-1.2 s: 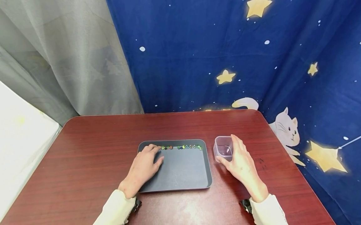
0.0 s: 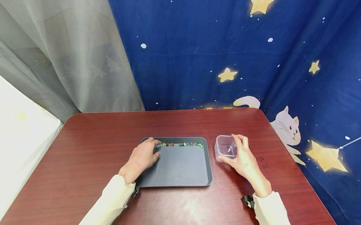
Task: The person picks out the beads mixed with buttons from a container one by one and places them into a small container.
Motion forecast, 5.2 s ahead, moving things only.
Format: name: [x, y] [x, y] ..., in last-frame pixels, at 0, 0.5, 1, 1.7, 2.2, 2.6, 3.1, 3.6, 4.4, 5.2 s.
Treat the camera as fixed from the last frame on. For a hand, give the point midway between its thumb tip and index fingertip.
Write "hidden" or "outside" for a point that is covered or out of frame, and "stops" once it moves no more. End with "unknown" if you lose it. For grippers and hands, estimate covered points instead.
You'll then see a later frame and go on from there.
yellow-green glass bead: [164, 144] [164, 144] [164, 144] [164, 144] [164, 144] [163, 145] [160, 146] [160, 146] [164, 141] [172, 137]
left hand: [157, 149] [157, 148] [157, 142] [153, 144] [160, 146] [159, 146] [156, 147] [157, 147] [161, 142] [169, 139]

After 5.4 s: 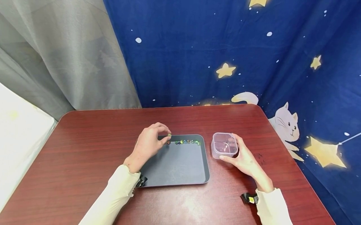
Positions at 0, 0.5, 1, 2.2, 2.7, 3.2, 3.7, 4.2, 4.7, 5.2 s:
yellow-green glass bead: [170, 136] [176, 136] [181, 136] [192, 138] [195, 138] [200, 139] [203, 139] [207, 140] [212, 141] [216, 142]
left hand: [167, 137] [173, 138] [179, 137] [190, 140] [193, 141] [197, 141] [201, 141] [205, 141] [210, 143] [213, 144]

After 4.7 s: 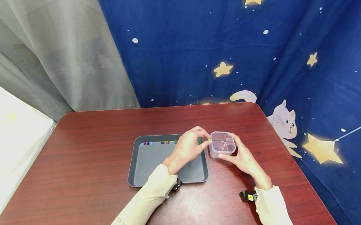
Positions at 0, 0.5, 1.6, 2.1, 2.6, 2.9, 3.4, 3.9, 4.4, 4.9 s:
yellow-green glass bead: [210, 139] [214, 141] [219, 144] [221, 146] hidden hidden hidden hidden hidden hidden
left hand: [208, 142] [212, 143] [217, 145] [218, 147] [217, 149] [216, 149] [214, 147] [210, 145] [202, 143] [194, 142]

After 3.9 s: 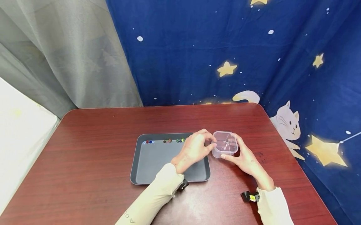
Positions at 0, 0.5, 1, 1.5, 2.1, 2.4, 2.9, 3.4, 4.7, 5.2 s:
left hand: [213, 145] [205, 142] [197, 141] [189, 141] [183, 140] [180, 140] [178, 141] [178, 143] [168, 143] [167, 146]

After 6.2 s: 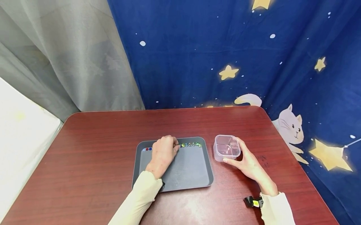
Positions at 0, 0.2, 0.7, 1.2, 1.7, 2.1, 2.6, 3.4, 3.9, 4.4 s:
reddish-brown glass bead: [178, 146] [181, 144] [188, 141] [192, 141] [196, 141] [199, 141] [203, 141] [208, 141] [213, 143] [216, 145]
left hand: [175, 146] [177, 146] [185, 143] [189, 143] [193, 143] [196, 143] [200, 142] [206, 143] [210, 146] [213, 147]

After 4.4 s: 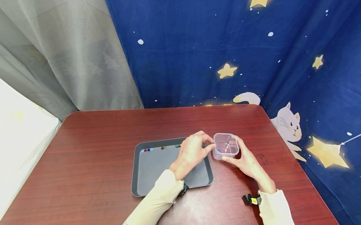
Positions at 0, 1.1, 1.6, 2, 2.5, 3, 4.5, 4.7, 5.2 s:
reddish-brown glass bead: [214, 143] [222, 147] [224, 148] [225, 149] hidden hidden hidden hidden hidden
left hand: [212, 145] [219, 150] [220, 151] [221, 151] [221, 151] [220, 152] [206, 146] [203, 145] [194, 144]

